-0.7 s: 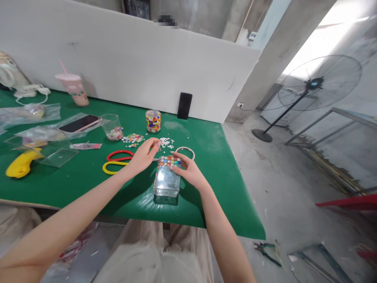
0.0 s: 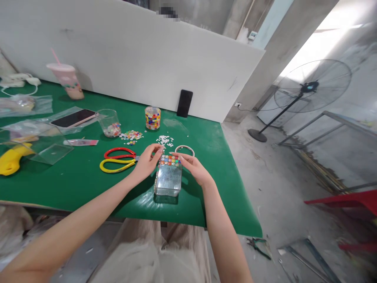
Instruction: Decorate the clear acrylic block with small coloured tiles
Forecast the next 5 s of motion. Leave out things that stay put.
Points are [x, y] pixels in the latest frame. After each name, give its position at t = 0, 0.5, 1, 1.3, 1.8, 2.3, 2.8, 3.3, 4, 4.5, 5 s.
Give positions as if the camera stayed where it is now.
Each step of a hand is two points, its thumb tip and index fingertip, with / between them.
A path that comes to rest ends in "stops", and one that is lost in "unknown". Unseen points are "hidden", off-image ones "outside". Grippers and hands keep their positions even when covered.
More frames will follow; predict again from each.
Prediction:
clear acrylic block with coloured tiles: [168, 178] [168, 178] [168, 179] [167, 179] [168, 180] [168, 185] [168, 188] [170, 189] stops
left hand: [163, 150]/[164, 149] [168, 151]/[172, 149] [168, 151]/[173, 152] [169, 153]/[173, 153] [170, 153]/[173, 153] [180, 177]/[175, 155] [180, 180]/[177, 161] [181, 177]/[182, 160] [180, 176]/[182, 162] [181, 177]/[182, 164] [183, 181]/[183, 164]
right hand: [177, 159]/[171, 155] [173, 163]/[170, 156] [177, 159]/[170, 156] [173, 164]/[169, 156] [173, 162]/[169, 156] [190, 160]/[178, 158] [192, 163]/[180, 163] [195, 157]/[183, 166] [195, 157]/[184, 167] [195, 161]/[181, 168] [198, 163]/[182, 169]

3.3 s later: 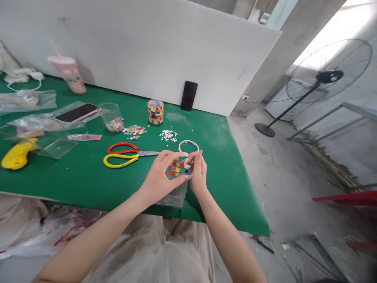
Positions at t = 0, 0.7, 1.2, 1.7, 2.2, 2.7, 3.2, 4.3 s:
left hand: [185, 174]/[187, 157] [184, 173]/[186, 158] [186, 174]/[186, 161] [188, 178]/[187, 161] [185, 173]/[188, 161] [182, 166]/[185, 161] [178, 168]/[179, 159] [166, 157]/[176, 163]
right hand: [200, 153]/[188, 163] [201, 154]/[188, 163] [200, 157]/[186, 165] [203, 161]/[186, 166] [204, 158]/[188, 163] [201, 159]/[185, 161] [201, 158]/[182, 155] [176, 172]/[177, 152]

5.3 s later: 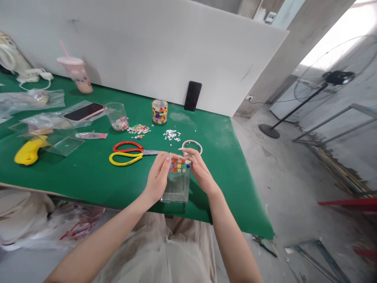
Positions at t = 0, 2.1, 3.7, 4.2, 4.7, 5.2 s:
thin white tape roll: [192, 148] [190, 149] [212, 100] [209, 110] [213, 100] [208, 104]
left hand: [172, 155]/[180, 162] [147, 132]/[144, 127] unknown
right hand: [192, 162]/[183, 152] [187, 152]/[189, 146] [219, 110]/[214, 106] [222, 118]/[215, 114] [211, 119]/[216, 107] [206, 122]/[211, 110]

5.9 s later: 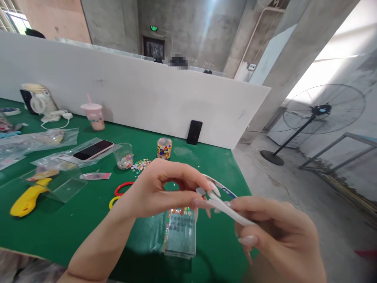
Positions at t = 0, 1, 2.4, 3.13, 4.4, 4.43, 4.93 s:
thin white tape roll: [227, 202] [227, 204] [220, 186] hidden [206, 185] stops
small grey square tile: [200, 191] [205, 202] hidden hidden [236, 205] [236, 205] [229, 204]
left hand: [208, 200]/[217, 194] [210, 211]/[226, 209] [173, 143]/[180, 137] [188, 162]/[200, 154] [215, 212]/[229, 215] [215, 213]/[230, 215] [209, 214]/[216, 226]
right hand: [232, 225]/[230, 210] [225, 221]/[221, 218] [229, 198]/[225, 197] [191, 184]/[195, 185] unknown

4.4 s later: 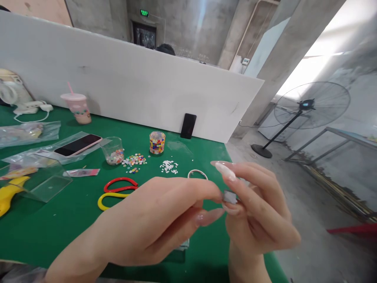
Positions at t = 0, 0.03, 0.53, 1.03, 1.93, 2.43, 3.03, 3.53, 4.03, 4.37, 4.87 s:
small grey square tile: [229, 197] [230, 197] [222, 197] [185, 236] [195, 205] [201, 189] [206, 191] [205, 218] [216, 198] [212, 199] [209, 202]
left hand: [207, 206]/[223, 208] [208, 207]/[223, 209] [201, 208]/[208, 220] [197, 153]/[177, 173] [206, 181]/[180, 192] [203, 197]/[181, 204] [209, 192]/[189, 206] [209, 205]/[180, 219] [194, 204]/[177, 224] [190, 212]/[192, 224] [186, 208]/[185, 223]

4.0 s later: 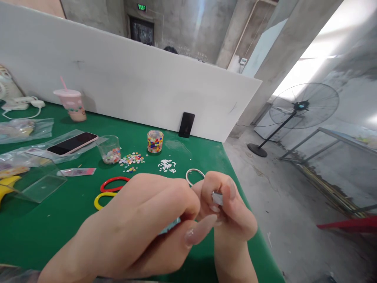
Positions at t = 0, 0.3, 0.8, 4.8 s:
small grey square tile: [217, 199] [213, 199] [210, 202] [209, 198]
left hand: [197, 205]/[179, 225] [191, 213]/[193, 225] [187, 208]/[187, 224] [181, 217]/[178, 232]
right hand: [222, 186]/[220, 214] [218, 188]/[213, 218] [209, 189]/[208, 222] unknown

